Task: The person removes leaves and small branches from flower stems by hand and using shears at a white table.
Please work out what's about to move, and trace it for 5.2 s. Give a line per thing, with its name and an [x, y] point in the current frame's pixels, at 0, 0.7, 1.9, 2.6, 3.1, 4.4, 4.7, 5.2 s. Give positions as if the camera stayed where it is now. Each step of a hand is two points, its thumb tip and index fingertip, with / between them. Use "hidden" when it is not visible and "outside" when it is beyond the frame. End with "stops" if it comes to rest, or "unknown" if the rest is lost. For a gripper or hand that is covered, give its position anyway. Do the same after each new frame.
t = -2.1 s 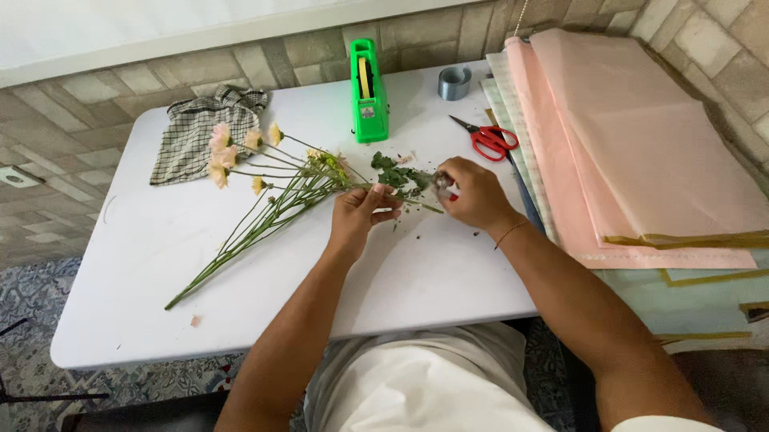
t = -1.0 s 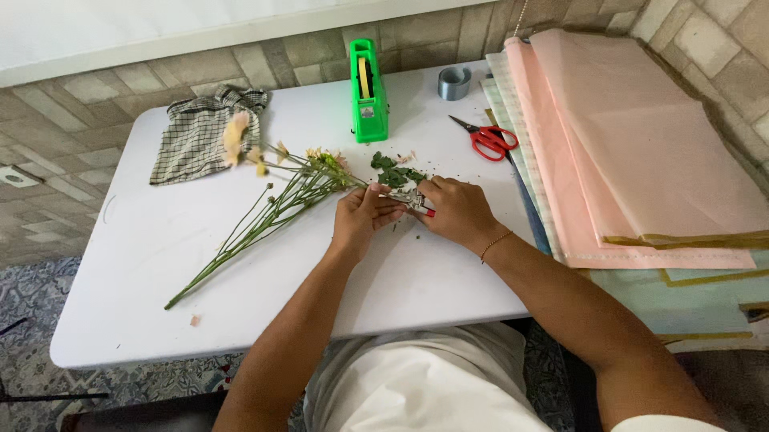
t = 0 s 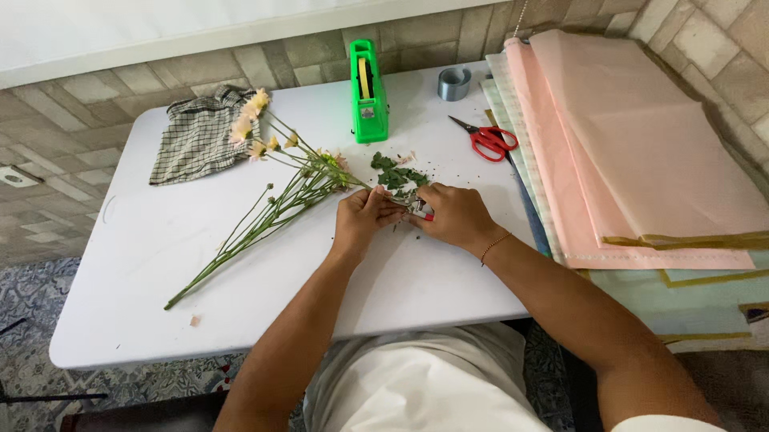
red-handled pruning shears: [424, 212] [425, 213] [425, 213] [425, 213] [425, 213] [436, 202] [429, 208] [427, 210]

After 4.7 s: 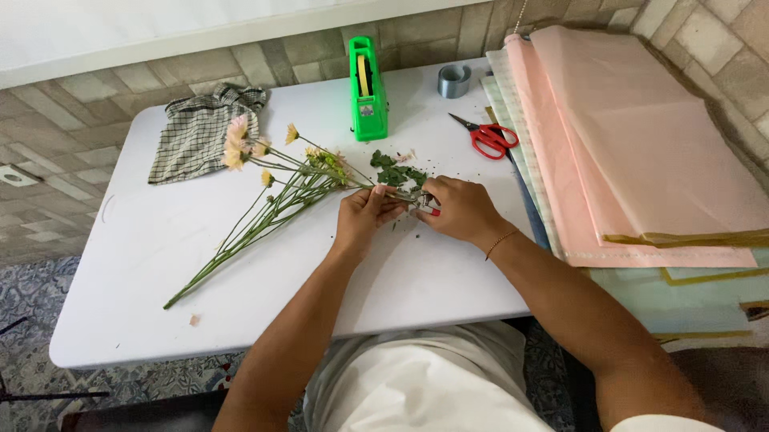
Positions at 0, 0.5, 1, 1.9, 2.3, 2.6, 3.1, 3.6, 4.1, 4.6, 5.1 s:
peach chrysanthemum stem: [322, 172] [321, 171] [322, 169] [322, 170] [324, 171] [324, 169] [323, 169] [325, 169] [324, 170] [324, 170] [331, 153]

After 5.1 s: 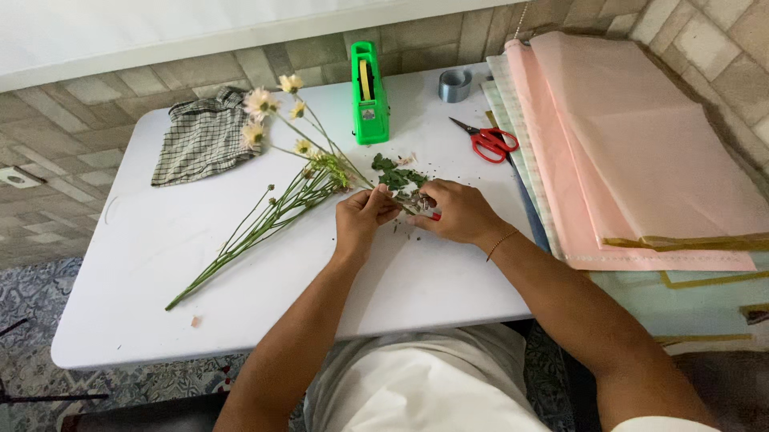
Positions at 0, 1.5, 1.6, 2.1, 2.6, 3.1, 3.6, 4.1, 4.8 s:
peach chrysanthemum stem: [333, 156] [331, 162] [331, 161] [331, 159] [331, 159] [331, 160] [329, 161] [331, 166] [409, 152]
red-handled pruning shears: [431, 210] [431, 200] [428, 201] [420, 203] [419, 203] [424, 201] [422, 205] [437, 193] [438, 191]
left hand: [383, 186]/[393, 197] [380, 186]/[395, 194] [386, 188]/[397, 195] [385, 186]/[397, 195] [385, 186]/[398, 193] [384, 187]/[397, 195] [384, 187]/[396, 194] [385, 191]/[400, 197] [405, 204]/[420, 205]
right hand: [409, 220]/[421, 194] [413, 201]/[426, 202] [410, 206]/[424, 203] [408, 214]/[420, 194] [406, 213]/[422, 196] [408, 211]/[424, 199] [405, 213]/[424, 202] [416, 197]/[428, 192] [441, 179]/[411, 178]

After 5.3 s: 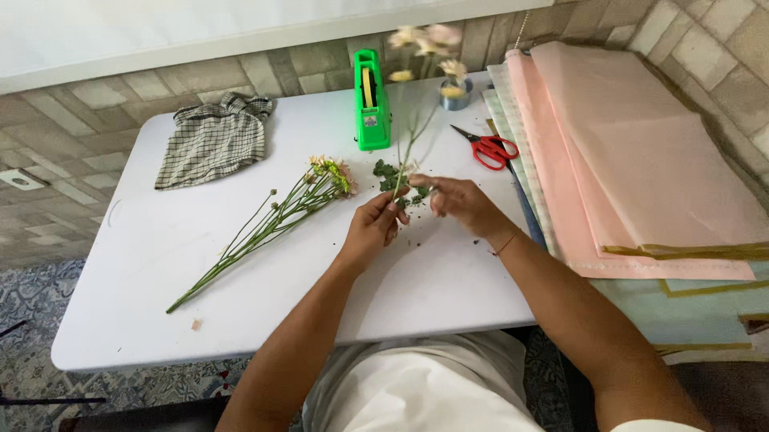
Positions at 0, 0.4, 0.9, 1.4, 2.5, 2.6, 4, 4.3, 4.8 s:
peach chrysanthemum stem: [410, 146] [406, 144] [413, 147] [412, 149] [415, 151] [416, 151] stops
red-handled pruning shears: [437, 198] [433, 198] [422, 199] [422, 199] [431, 189] [432, 190] [447, 204] [439, 200] [431, 230]
right hand: [432, 193]/[412, 181] [417, 209]/[420, 187] [414, 205]/[421, 181] [413, 206]/[426, 192] [425, 192]/[432, 180] [424, 194]/[431, 180] [431, 208]/[413, 184] [423, 207]/[410, 182] [427, 205]/[414, 228]

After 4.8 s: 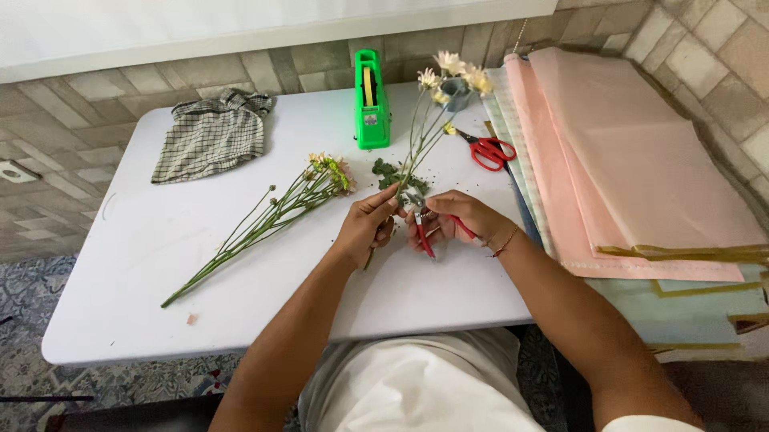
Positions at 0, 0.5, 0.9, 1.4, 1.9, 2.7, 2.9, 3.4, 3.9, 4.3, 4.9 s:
left hand: [394, 201]/[399, 184] [395, 204]/[400, 186] [396, 204]/[400, 187] [397, 204]/[401, 187] [400, 205]/[401, 189] [400, 205]/[400, 193] [399, 206]/[398, 193] [399, 206]/[399, 192] [394, 202]/[385, 175] [400, 203]/[394, 191] [398, 203]/[397, 195]
right hand: [425, 203]/[412, 225] [418, 199]/[416, 231] [412, 199]/[419, 236] stops

